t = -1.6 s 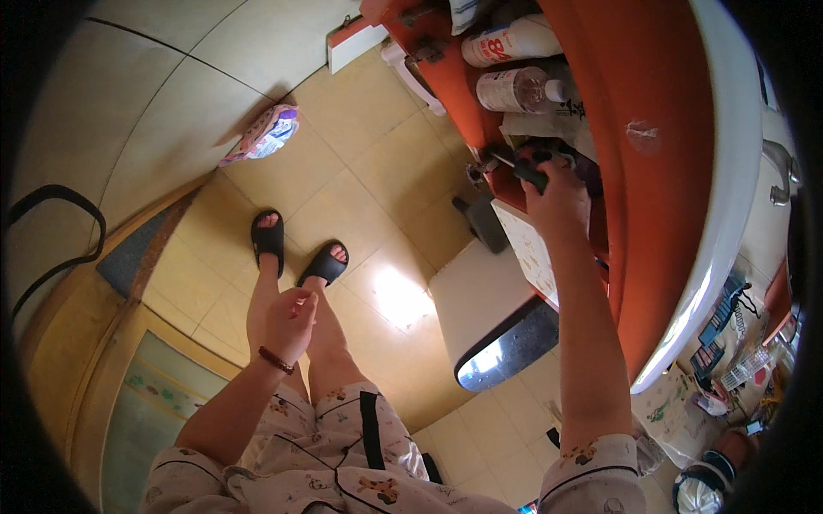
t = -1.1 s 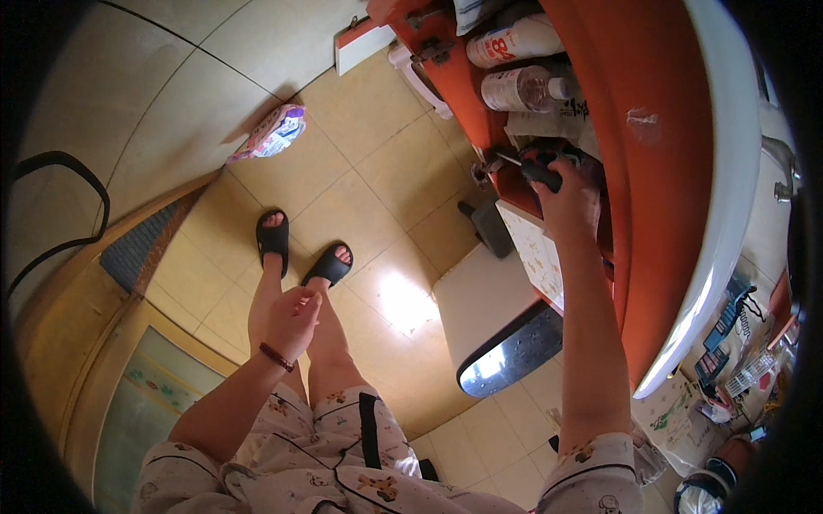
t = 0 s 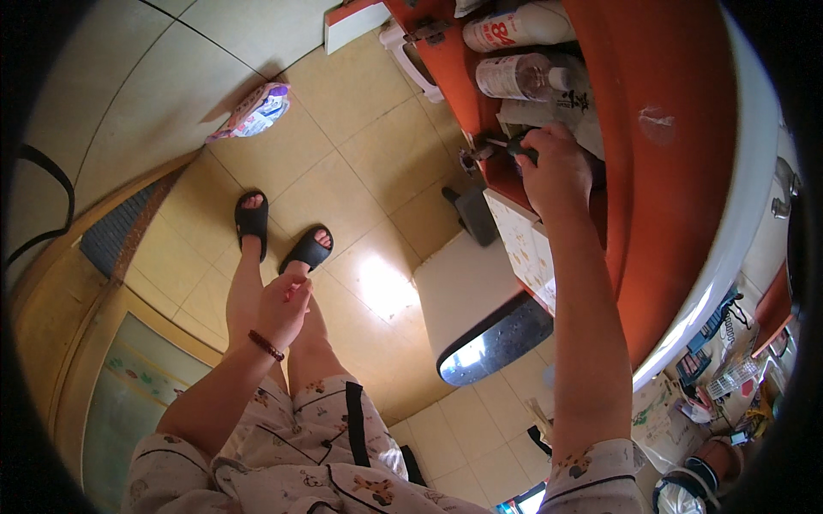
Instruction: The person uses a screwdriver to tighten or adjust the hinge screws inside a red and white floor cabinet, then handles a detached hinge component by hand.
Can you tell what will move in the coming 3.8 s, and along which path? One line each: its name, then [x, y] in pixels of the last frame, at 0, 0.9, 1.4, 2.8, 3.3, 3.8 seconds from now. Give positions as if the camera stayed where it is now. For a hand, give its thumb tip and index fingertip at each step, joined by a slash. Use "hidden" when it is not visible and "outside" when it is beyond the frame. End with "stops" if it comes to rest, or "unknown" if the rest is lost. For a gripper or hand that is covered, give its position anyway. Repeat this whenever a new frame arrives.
screwdriver with dark green and black handle: [518, 148] [525, 162] [532, 161] [518, 151] [522, 152] [526, 160]
left hand: [310, 283]/[309, 288] [307, 283]/[306, 288] [308, 283]/[308, 289] [309, 282]/[310, 289] [329, 275]/[327, 281] [345, 272]/[346, 275]
right hand: [522, 155]/[534, 148] [551, 171]/[559, 165] [551, 153]/[563, 164] [523, 159]/[540, 150] [530, 157]/[542, 148] [542, 155]/[541, 165]

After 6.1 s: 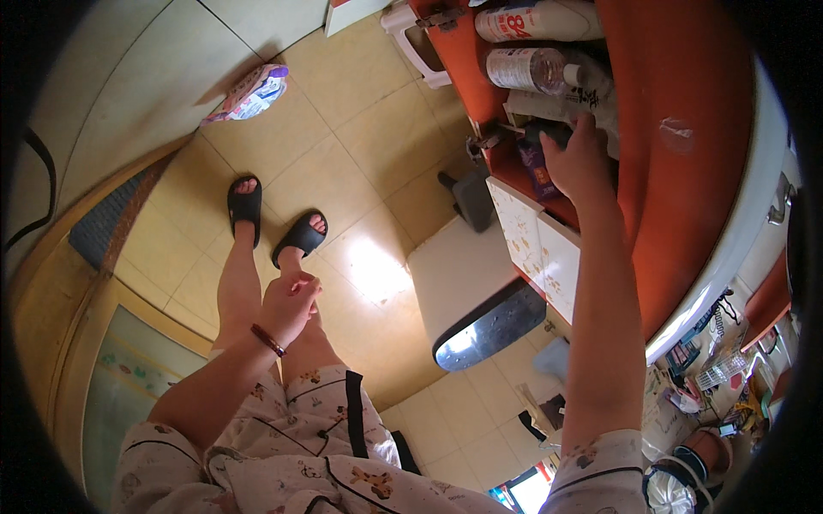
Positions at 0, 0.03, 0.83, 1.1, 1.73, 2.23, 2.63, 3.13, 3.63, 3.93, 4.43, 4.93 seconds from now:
right hand: [553, 129]/[575, 135] [551, 126]/[574, 130] [560, 132]/[568, 163] [564, 127]/[581, 138] [563, 135]/[578, 162] [566, 141]/[583, 145] [572, 133]/[585, 151] [575, 132]/[584, 130] [573, 123]/[587, 137] [558, 120]/[578, 117] [569, 119]/[581, 112] [567, 140]/[586, 139]

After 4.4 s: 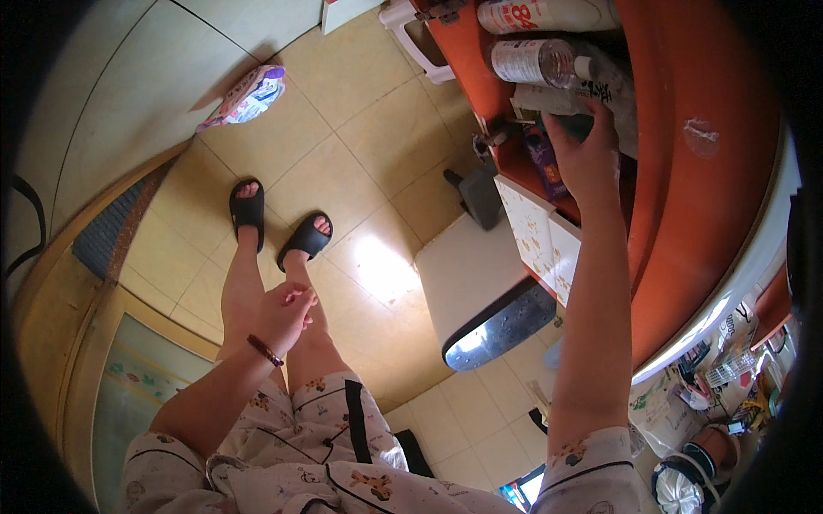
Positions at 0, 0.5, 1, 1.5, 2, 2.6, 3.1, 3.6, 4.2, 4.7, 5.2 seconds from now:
screwdriver with dark green and black handle: [559, 125] [545, 137] [549, 127] [551, 137] [542, 151] [540, 152] [541, 155] [541, 160] [542, 135] [542, 117] [535, 151]
left hand: [311, 290]/[313, 297] [315, 294]/[316, 301] [313, 296]/[315, 302] [313, 297]/[314, 303] [309, 295]/[311, 302] [313, 295]/[315, 302] [315, 295]/[316, 301] [317, 292]/[317, 299] [339, 270]/[339, 276] [511, 162]/[528, 141] [527, 137]/[524, 129]
right hand: [577, 114]/[589, 106] [575, 135]/[594, 134] [575, 132]/[585, 122] [577, 132]/[596, 127] [564, 169]/[579, 160] [560, 160]/[576, 164] [564, 163]/[575, 173] [564, 168]/[574, 175] [567, 107]/[578, 145] [532, 120]/[560, 109] [479, 159]/[473, 154]

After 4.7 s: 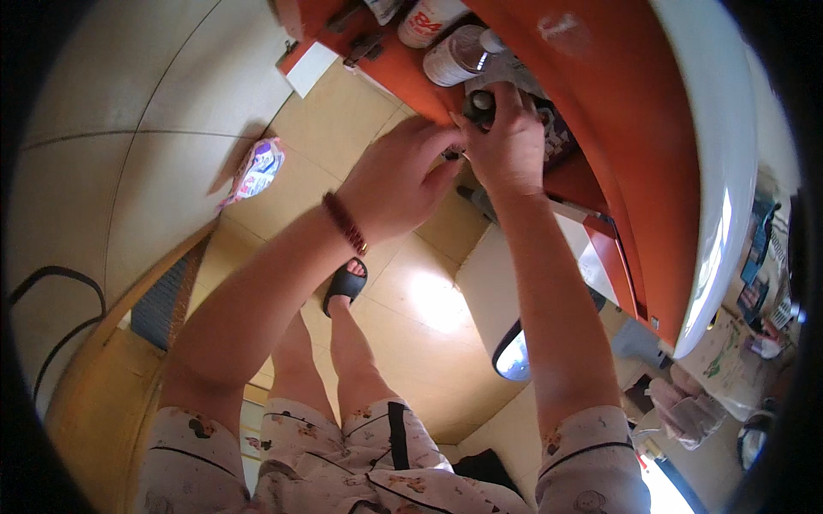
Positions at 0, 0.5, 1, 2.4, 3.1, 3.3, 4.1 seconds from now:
screwdriver with dark green and black handle: [481, 108] [493, 143] hidden [469, 138] [467, 120] [466, 115] hidden
left hand: [452, 165]/[461, 139] [474, 133]/[472, 126] [482, 144]/[478, 133] [475, 153]/[474, 127] [470, 150]/[469, 129] [486, 146]/[471, 120] [464, 148]/[475, 138]
right hand: [473, 115]/[494, 92] [447, 170]/[444, 167] [461, 140]/[458, 113] [468, 134]/[468, 115] [461, 127]/[465, 115] [456, 116]/[457, 105] [457, 123]/[459, 117]

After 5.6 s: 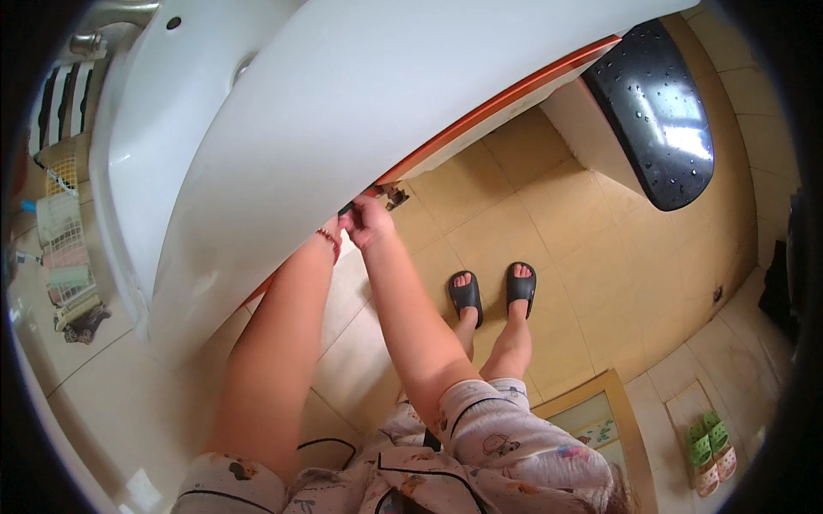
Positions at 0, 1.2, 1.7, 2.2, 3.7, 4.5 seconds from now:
screwdriver with dark green and black handle: [347, 208] hidden [352, 197] [376, 197] hidden [364, 201]
left hand: [333, 195]/[337, 201] [350, 222]/[342, 204] [343, 183]/[347, 191] [375, 208]/[360, 202] [353, 225]/[344, 212] [364, 210]/[359, 196]
right hand: [352, 191]/[345, 190] [361, 196]/[354, 191] [357, 190]/[350, 188] [383, 193]/[368, 187] [357, 203]/[350, 199] [370, 189]/[359, 183]

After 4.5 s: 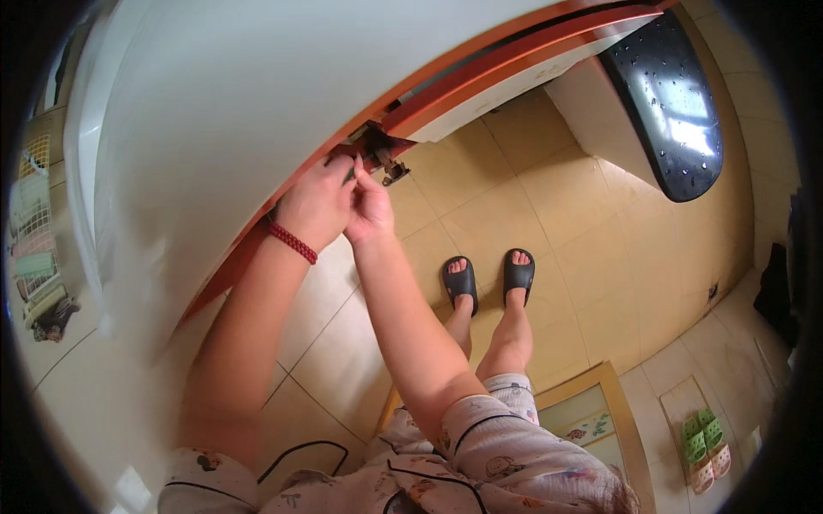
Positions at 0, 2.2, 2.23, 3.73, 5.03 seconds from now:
screwdriver with dark green and black handle: [350, 173] [333, 172] [335, 172] [331, 155] [331, 139]
left hand: [350, 182]/[344, 166] [332, 179]/[319, 166] [326, 188]/[320, 157] [326, 132]/[305, 115] [344, 139]/[319, 112]
right hand: [358, 160]/[345, 154] [337, 167]/[332, 158] [337, 167]/[332, 159] [479, 264]/[467, 257] [484, 274]/[474, 267]

